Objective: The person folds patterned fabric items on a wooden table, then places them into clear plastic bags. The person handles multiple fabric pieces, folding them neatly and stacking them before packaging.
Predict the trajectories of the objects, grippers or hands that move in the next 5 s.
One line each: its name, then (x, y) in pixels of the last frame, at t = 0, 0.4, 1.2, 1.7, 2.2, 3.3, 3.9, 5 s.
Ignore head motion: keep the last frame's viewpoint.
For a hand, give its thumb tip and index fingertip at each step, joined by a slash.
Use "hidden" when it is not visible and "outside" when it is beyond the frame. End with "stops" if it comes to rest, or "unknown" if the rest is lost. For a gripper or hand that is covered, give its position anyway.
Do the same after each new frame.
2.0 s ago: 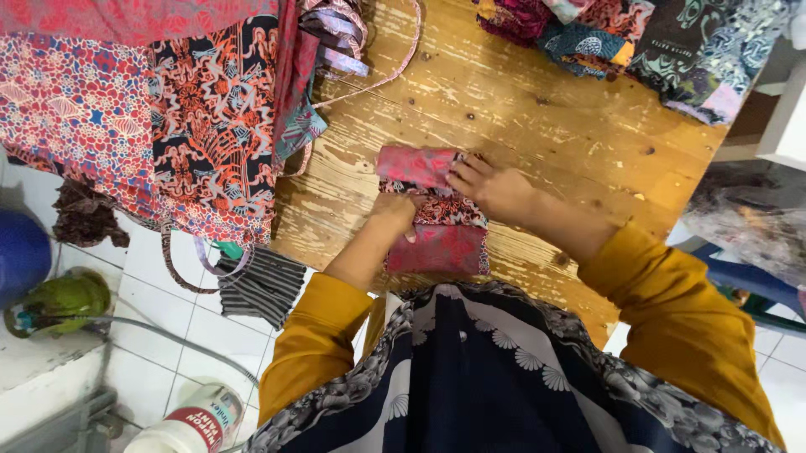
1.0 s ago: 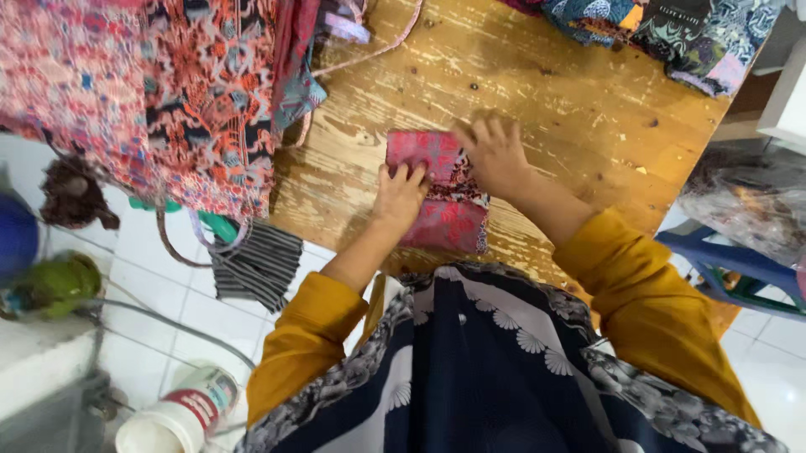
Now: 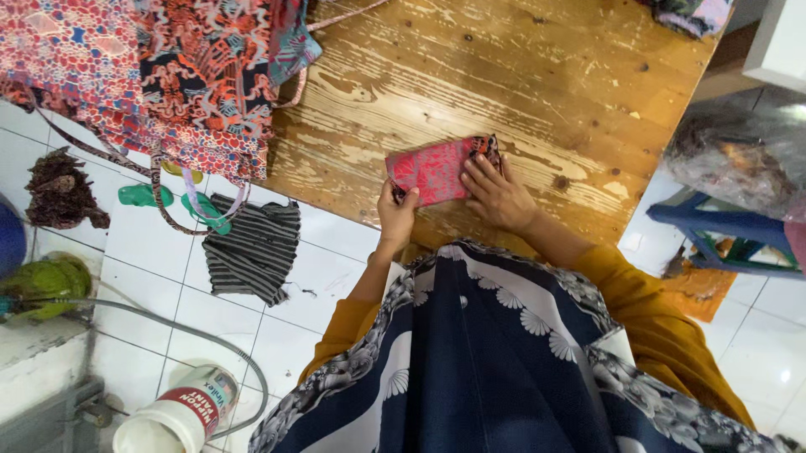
pink and grey patterned fabric bag: (441, 171) (434, 175) (452, 182) (469, 187) (491, 201) (493, 163) (485, 190) (490, 176)
left hand: (416, 191)/(405, 177) (415, 200)/(397, 183) (425, 205)/(410, 172) (438, 207)/(440, 198) (468, 215)/(461, 201) (458, 141)/(463, 137) (459, 163)/(462, 156) (472, 174)/(462, 154)
right hand: (469, 206)/(464, 175) (478, 173)/(458, 137) (486, 170)/(476, 139) (499, 182)/(488, 160) (514, 202)/(513, 184) (512, 141)/(514, 112) (504, 176)/(504, 152) (512, 160)/(512, 139)

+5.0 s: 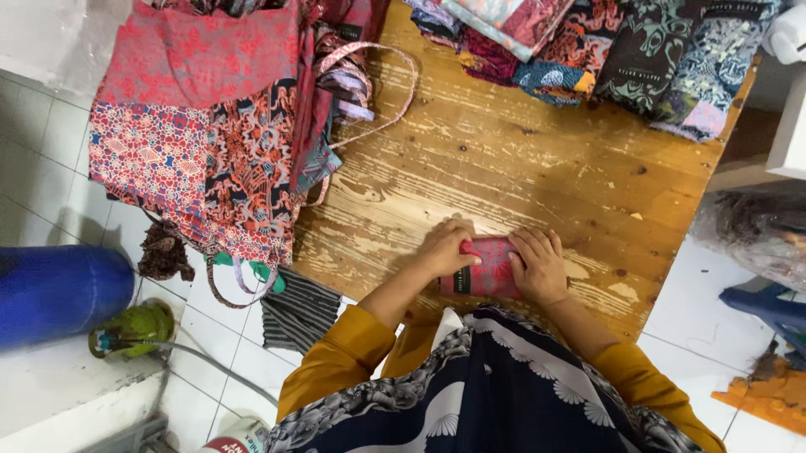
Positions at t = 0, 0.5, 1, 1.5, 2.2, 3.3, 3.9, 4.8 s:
pink and grey patterned fabric bag: (491, 267) (490, 254) (493, 270) (460, 266) (500, 184) (494, 198) (493, 191) (539, 245)
folded pink fabric bag with black label: hidden hidden hidden hidden outside (390, 10) outside (477, 239)
left hand: (476, 262)/(468, 242) (475, 246)/(467, 245) (483, 250)/(494, 240) (449, 239)/(455, 232) outside outside outside (477, 224)/(472, 205)
right hand: (511, 253)/(511, 235) (516, 246)/(514, 229) (497, 261)/(503, 240) (478, 266)/(473, 257) (514, 191)/(507, 178) (509, 203)/(505, 195) (507, 201)/(505, 192) (548, 264)/(545, 251)

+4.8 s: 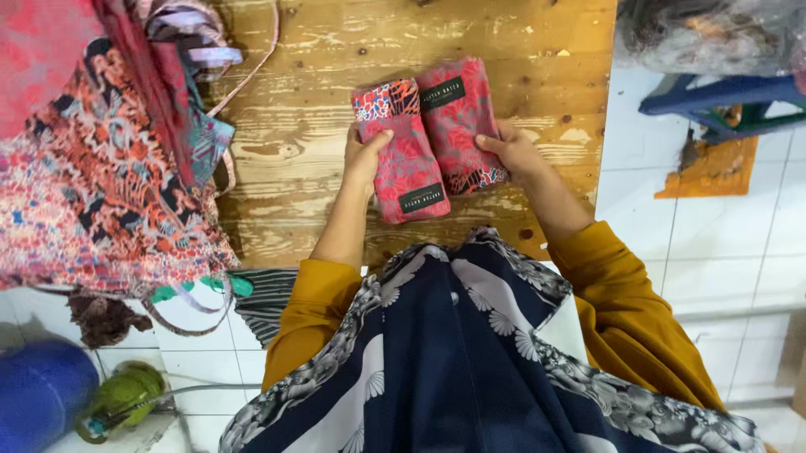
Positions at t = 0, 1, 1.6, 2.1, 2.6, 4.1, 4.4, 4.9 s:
pink and grey patterned fabric bag: (461, 126) (446, 136) (445, 141) (448, 133) (456, 136) (452, 148) (486, 113) (478, 34)
folded pink fabric bag with black label: (399, 151) (393, 148) (396, 160) (398, 156) (400, 162) (403, 176) (425, 127) (475, 77)
left hand: (390, 132)/(376, 116) (431, 152)/(399, 110) (400, 157)/(355, 124) (400, 154)/(389, 146) (398, 156)/(383, 138) (395, 167)/(379, 150) (419, 121)/(402, 100) (451, 89)/(424, 88)
right hand: (477, 141)/(470, 130) (460, 140)/(474, 110) (447, 135)/(473, 117) (450, 130)/(461, 113) (459, 130)/(463, 119) (452, 149)/(454, 121) (481, 116)/(477, 72) (487, 32)/(461, 8)

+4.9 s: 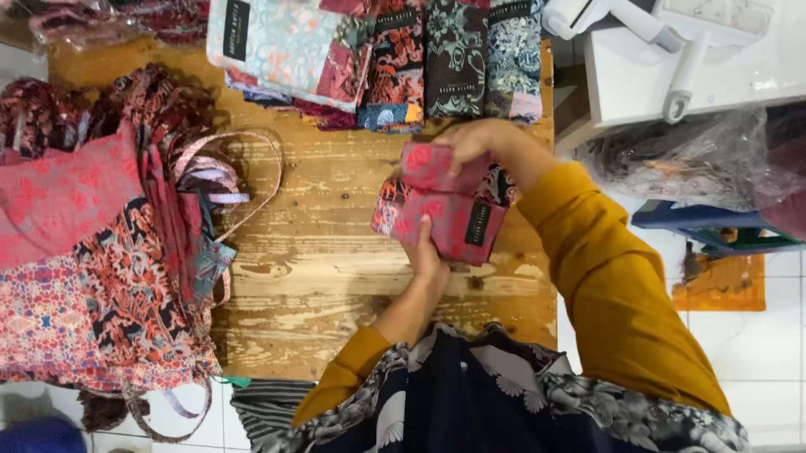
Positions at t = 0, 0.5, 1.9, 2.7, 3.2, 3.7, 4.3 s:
pink and grey patterned fabric bag: (453, 171) (522, 138) (523, 224) (465, 216) (476, 232) (485, 268) (464, 209)
folded pink fabric bag with black label: (440, 220) (447, 192) (479, 153) (478, 144) stops
left hand: (427, 217)/(407, 210) (439, 198)/(423, 189) (455, 175)/(466, 181) (435, 212)/(427, 198) (436, 240)/(436, 221) (419, 271)/(427, 262) (428, 211)/(413, 195)
right hand: (460, 172)/(440, 149) (524, 140)/(511, 117) (525, 223)/(505, 196) (479, 241)/(484, 209) (511, 239)/(535, 198) (524, 268)/(541, 253) (490, 216)/(505, 191)

